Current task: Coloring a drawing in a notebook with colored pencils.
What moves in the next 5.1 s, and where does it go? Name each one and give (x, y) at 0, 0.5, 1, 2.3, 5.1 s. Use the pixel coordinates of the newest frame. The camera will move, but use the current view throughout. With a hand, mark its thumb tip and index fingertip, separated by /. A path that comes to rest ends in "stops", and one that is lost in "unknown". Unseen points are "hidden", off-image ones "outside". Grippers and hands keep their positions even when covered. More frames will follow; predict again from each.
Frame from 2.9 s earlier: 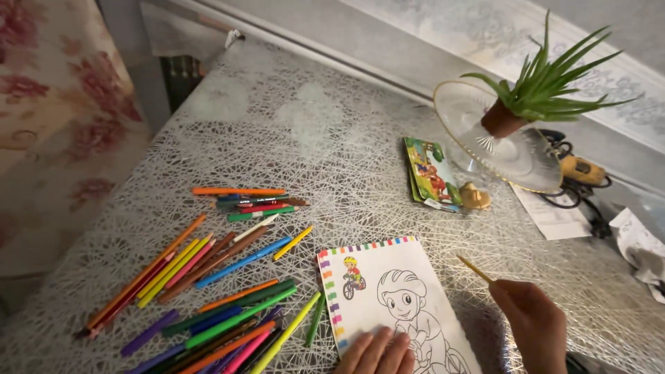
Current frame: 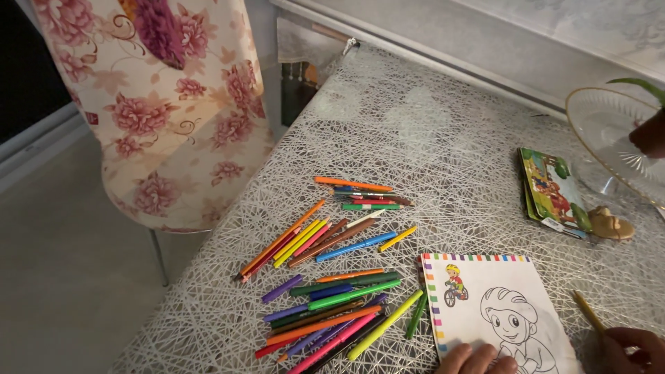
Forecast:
short yellow pencil: hidden hidden (600, 319) (600, 315) (613, 331)
left hand: (499, 369)/(503, 357) (498, 365)/(503, 355) (506, 370)/(511, 360) outside outside/(525, 373)

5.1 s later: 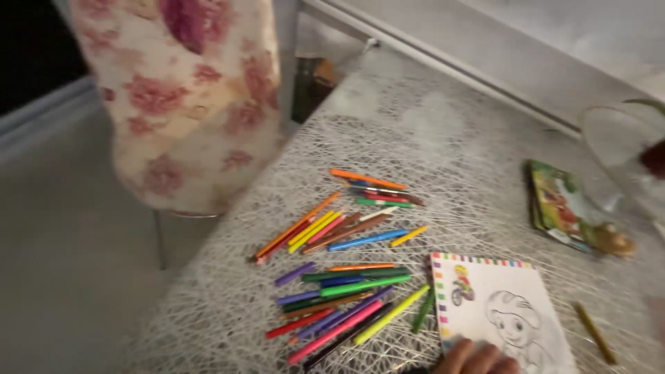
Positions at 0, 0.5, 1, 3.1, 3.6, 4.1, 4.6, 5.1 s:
long dark orange pencil: hidden hidden (609, 356) (622, 337) stops
short red pencil: (298, 323) (298, 323) (298, 323) (298, 323) (271, 346) (485, 271) (575, 328) (586, 342)

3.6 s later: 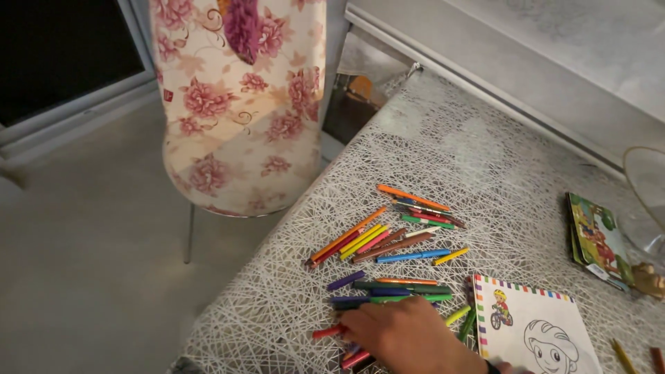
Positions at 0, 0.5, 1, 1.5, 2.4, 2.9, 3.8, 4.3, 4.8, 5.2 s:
short red pencil: (329, 332) (526, 290) (617, 359) (630, 372) stops
short green pencil: (468, 324) (468, 324) (468, 324) (468, 324) (468, 324) (468, 324) (470, 318) (499, 324) (542, 332) outside
left hand: outside/(530, 349) outside outside outside outside (511, 368)/(507, 364) unknown
right hand: (352, 342)/(350, 327) (536, 313)/(539, 308) outside (518, 344)/(514, 310) (518, 343)/(503, 309) (517, 352)/(499, 314) (483, 370)/(460, 326) (527, 311)/(512, 307) (565, 366)/(581, 368) outside

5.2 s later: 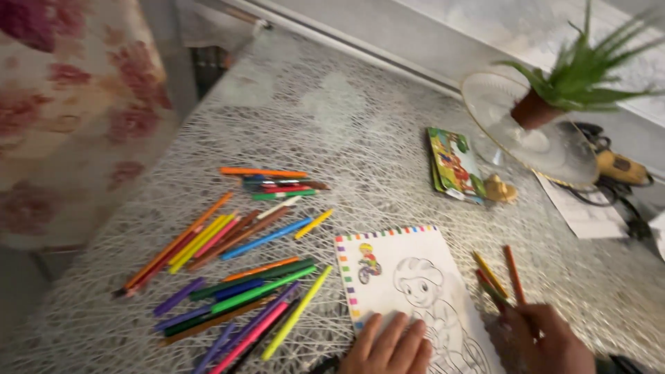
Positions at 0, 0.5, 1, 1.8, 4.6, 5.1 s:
left hand: (424, 357)/(420, 344) (423, 363)/(419, 342) (420, 354)/(416, 340) (409, 340)/(414, 331) unknown
right hand: (508, 317)/(519, 312) (488, 314)/(499, 306) (421, 322)/(413, 296) (424, 322)/(411, 294) unknown

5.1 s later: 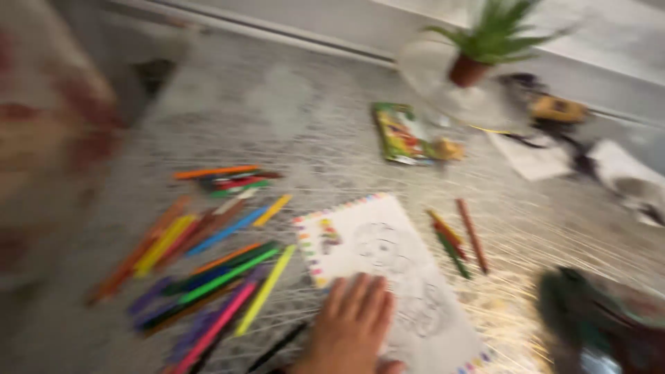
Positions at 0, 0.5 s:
teal pencil case with pink zipper: (603, 327) (603, 309)
left hand: (400, 365)/(385, 295) (436, 351)/(414, 284)
right hand: (550, 326)/(544, 311) (602, 324)/(597, 305)

